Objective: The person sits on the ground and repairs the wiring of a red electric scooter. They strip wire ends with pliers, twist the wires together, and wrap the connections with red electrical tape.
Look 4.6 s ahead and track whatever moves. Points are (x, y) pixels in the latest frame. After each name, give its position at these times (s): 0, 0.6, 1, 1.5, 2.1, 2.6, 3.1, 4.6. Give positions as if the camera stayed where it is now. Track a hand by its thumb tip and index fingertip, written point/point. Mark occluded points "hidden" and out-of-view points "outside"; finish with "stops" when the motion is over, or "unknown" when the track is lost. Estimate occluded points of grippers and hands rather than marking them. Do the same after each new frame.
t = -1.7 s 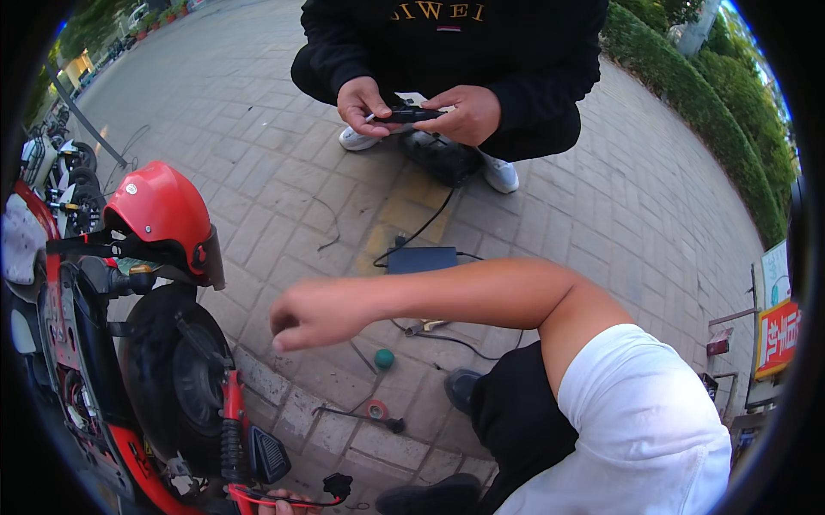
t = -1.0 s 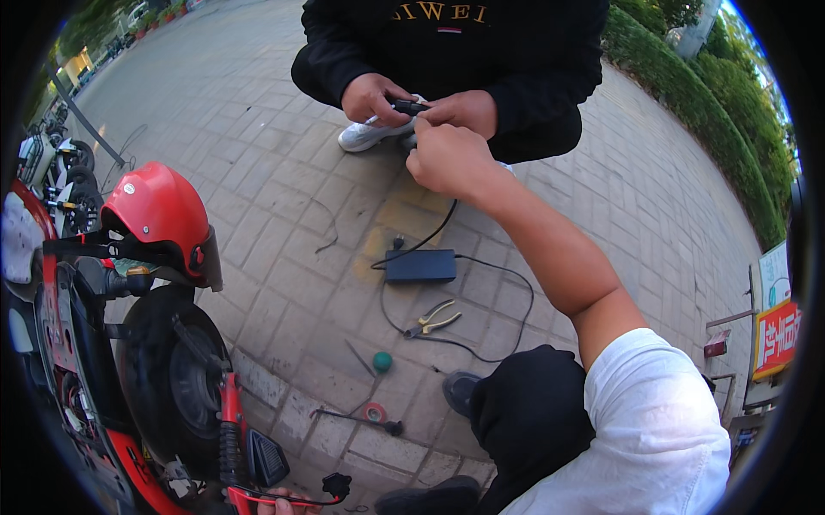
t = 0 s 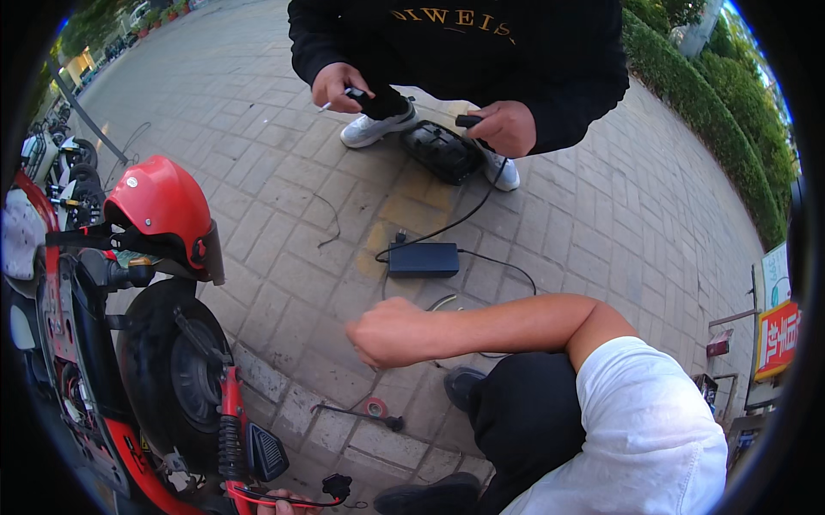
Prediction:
black charging socket with red and black wires: (333, 488) (324, 466) (289, 375) (337, 318) (355, 276) (368, 242) (363, 243) (353, 259)
left hand: (281, 502)/(277, 488) (258, 497)/(256, 482) (257, 410)/(262, 405) (305, 317)/(313, 317) (346, 271)/(341, 268) (359, 242)/(351, 233) (353, 245)/(349, 236) (349, 267)/(344, 253)

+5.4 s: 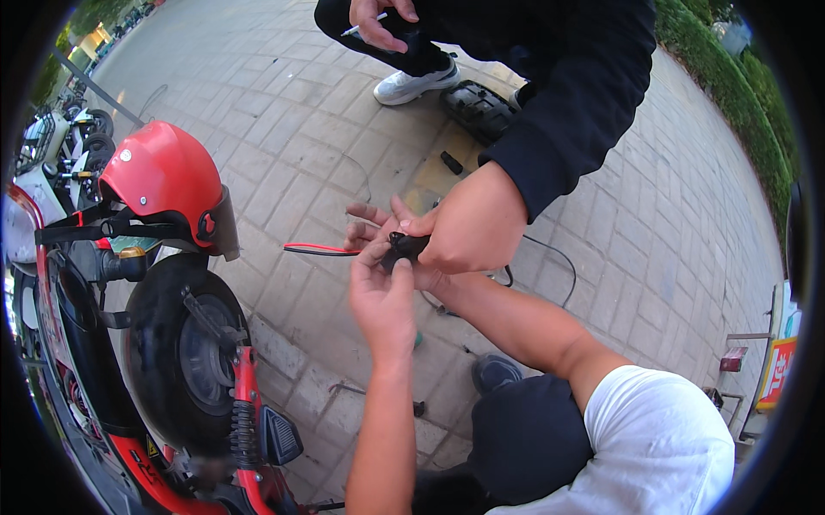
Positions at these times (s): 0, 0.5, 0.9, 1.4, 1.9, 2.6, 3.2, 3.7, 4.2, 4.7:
black charging socket with red and black wires: (394, 248) (397, 248) (390, 289) (356, 345) (352, 390) (343, 397) (348, 402) (339, 404) (330, 405) (329, 408)
black charger plug on its cable: (415, 245) (415, 245) (411, 293) (367, 356) (363, 392) (353, 391) (358, 401) (347, 402) stops
left hand: (401, 259)/(383, 243) (413, 252)/(390, 243) (404, 296)/(383, 288) (383, 365)/(347, 333) (360, 409)/(342, 381) (349, 418)/(337, 391) (351, 418)/(339, 398) (343, 424)/(331, 404) (335, 426)/(321, 403) (332, 430)/(318, 407)
right hand: (391, 193)/(349, 208) (468, 281)/(460, 282) (453, 304)/(440, 294) (389, 347)/(389, 335) (378, 382)/(396, 390) (366, 378)/(369, 369) (377, 396)/(388, 383) (370, 399)/(382, 382) (362, 396)/(375, 376) (358, 398)/(372, 381)

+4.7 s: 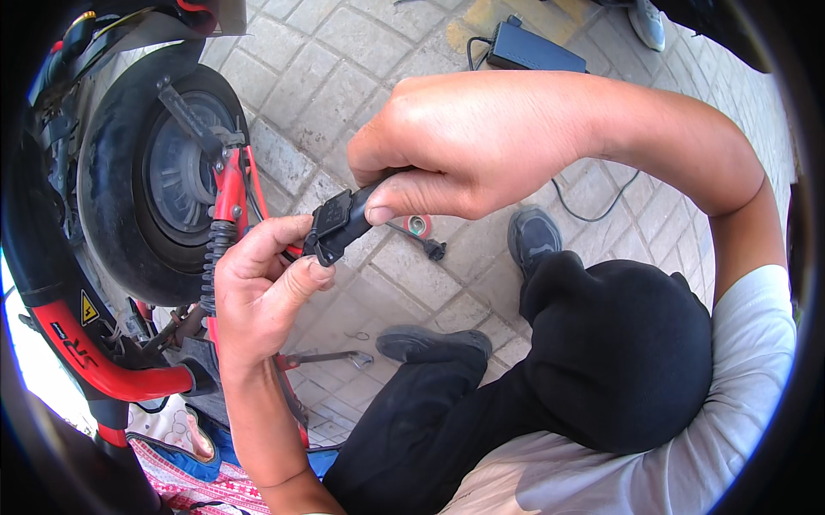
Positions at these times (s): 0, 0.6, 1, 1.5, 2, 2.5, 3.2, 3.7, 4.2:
black charging socket with red and black wires: (330, 227) (336, 223) (342, 194) outside (325, 149) (367, 260) (384, 316) (346, 358) (291, 366)
black charger plug on its cable: (365, 206) (372, 202) (370, 179) (431, 11) (366, 151) (395, 253) (410, 308) (440, 330) (492, 310)
left hand: (329, 266)/(315, 225) (334, 256)/(315, 216) (345, 220)/(331, 187) (343, 312)/(321, 261) (289, 262)/(299, 228) (288, 264)/(318, 243) (270, 307)/(305, 325) (453, 353)/(425, 311) (396, 354)/(366, 339)
right hand: (384, 212)/(413, 187) (385, 213)/(397, 191) (372, 184)/(392, 179) (448, 18)/(437, 26) (389, 153)/(363, 148) (382, 294)/(375, 270) (407, 347)/(384, 299) (441, 354)/(465, 325) (489, 336)/(507, 309)

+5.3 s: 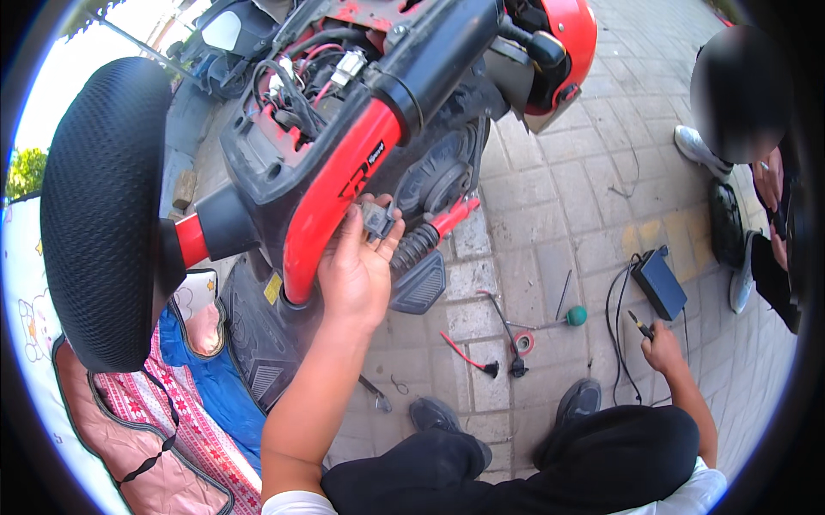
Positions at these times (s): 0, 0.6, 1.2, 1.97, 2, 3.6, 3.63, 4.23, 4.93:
yellow and black handled cutting pliers: (643, 328) (637, 293) (459, 246) (445, 247) (445, 248) (455, 174) (464, 177) (420, 244) (411, 241)
grey wired scooter connector: (375, 220) (379, 263) (373, 268) (365, 270) (365, 270) (391, 225) (394, 223) (393, 199) (393, 206)
left hand: (343, 209)/(362, 199) (372, 251)/(391, 248) (388, 273)/(384, 246) (382, 275)/(381, 245) (382, 275)/(380, 244) (374, 212)/(371, 195) (372, 213)/(370, 200) (366, 221)/(370, 205) (366, 222)/(371, 207)
right hand: (646, 344)/(653, 332) (641, 327)/(654, 315) (491, 277)/(480, 248) (465, 272)/(471, 251) (465, 273)/(471, 252) (412, 202)/(411, 213) (419, 205)/(419, 216) (438, 277)/(430, 237) (425, 275)/(420, 238)

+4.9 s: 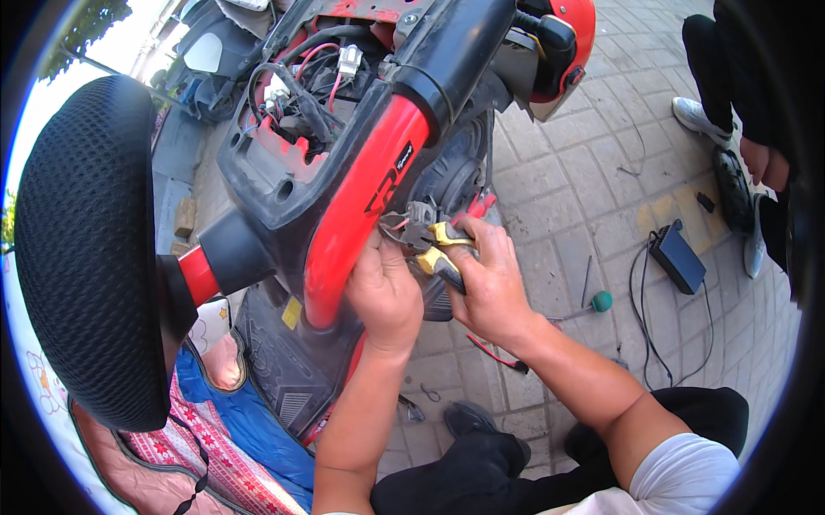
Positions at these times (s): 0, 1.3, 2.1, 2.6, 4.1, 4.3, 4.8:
yellow and black handled cutting pliers: (436, 247) (441, 215) (444, 239) (445, 233) (584, 336) (559, 350) (574, 350)
grey wired scooter connector: (420, 214) (419, 195) (428, 207) (423, 209) (413, 223) stops
left hand: (388, 233)/(390, 216) (390, 237)/(398, 220) (383, 227)/(387, 207) (407, 230)/(394, 214) (488, 346)/(484, 344) (462, 340)/(453, 336) (467, 339)/(467, 333)
right hand: (453, 281)/(446, 243) (473, 217)/(464, 197) (465, 285)/(465, 283) (475, 260)/(473, 247) (597, 356)/(608, 349) (571, 370)/(581, 360) (585, 369)/(589, 361)

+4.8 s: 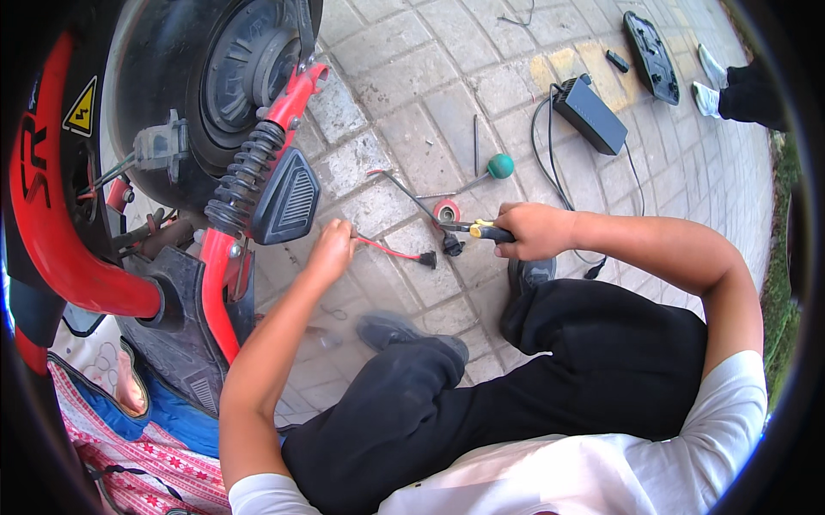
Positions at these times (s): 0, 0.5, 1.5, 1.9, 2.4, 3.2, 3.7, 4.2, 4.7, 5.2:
black charging socket with red and black wires: (415, 257) (321, 290) (323, 312) (312, 328) (318, 317) (322, 336) (325, 347) (330, 336) (287, 311) (291, 310)
yellow and black handled cutting pliers: (480, 230) (400, 229) (412, 237) (406, 237) (416, 239) (418, 239) (410, 232) (421, 238) (406, 235) (404, 239)
left hand: (352, 240)/(349, 234) (342, 265)/(342, 252) (353, 265)/(355, 250) (352, 277)/(351, 258) (363, 280)/(363, 258) (367, 296)/(358, 273) (359, 296)/(358, 285) (367, 297)/(361, 289) (349, 249)/(339, 239) (386, 249)/(368, 244)
right hand: (499, 253)/(502, 240) (442, 226)/(433, 210) (450, 266)/(428, 239) (447, 253)/(397, 226) (450, 271)/(417, 260) (443, 255)/(426, 236) (449, 229)/(400, 215) (445, 255)/(420, 234) (428, 285)/(426, 263) (423, 290)/(419, 272)

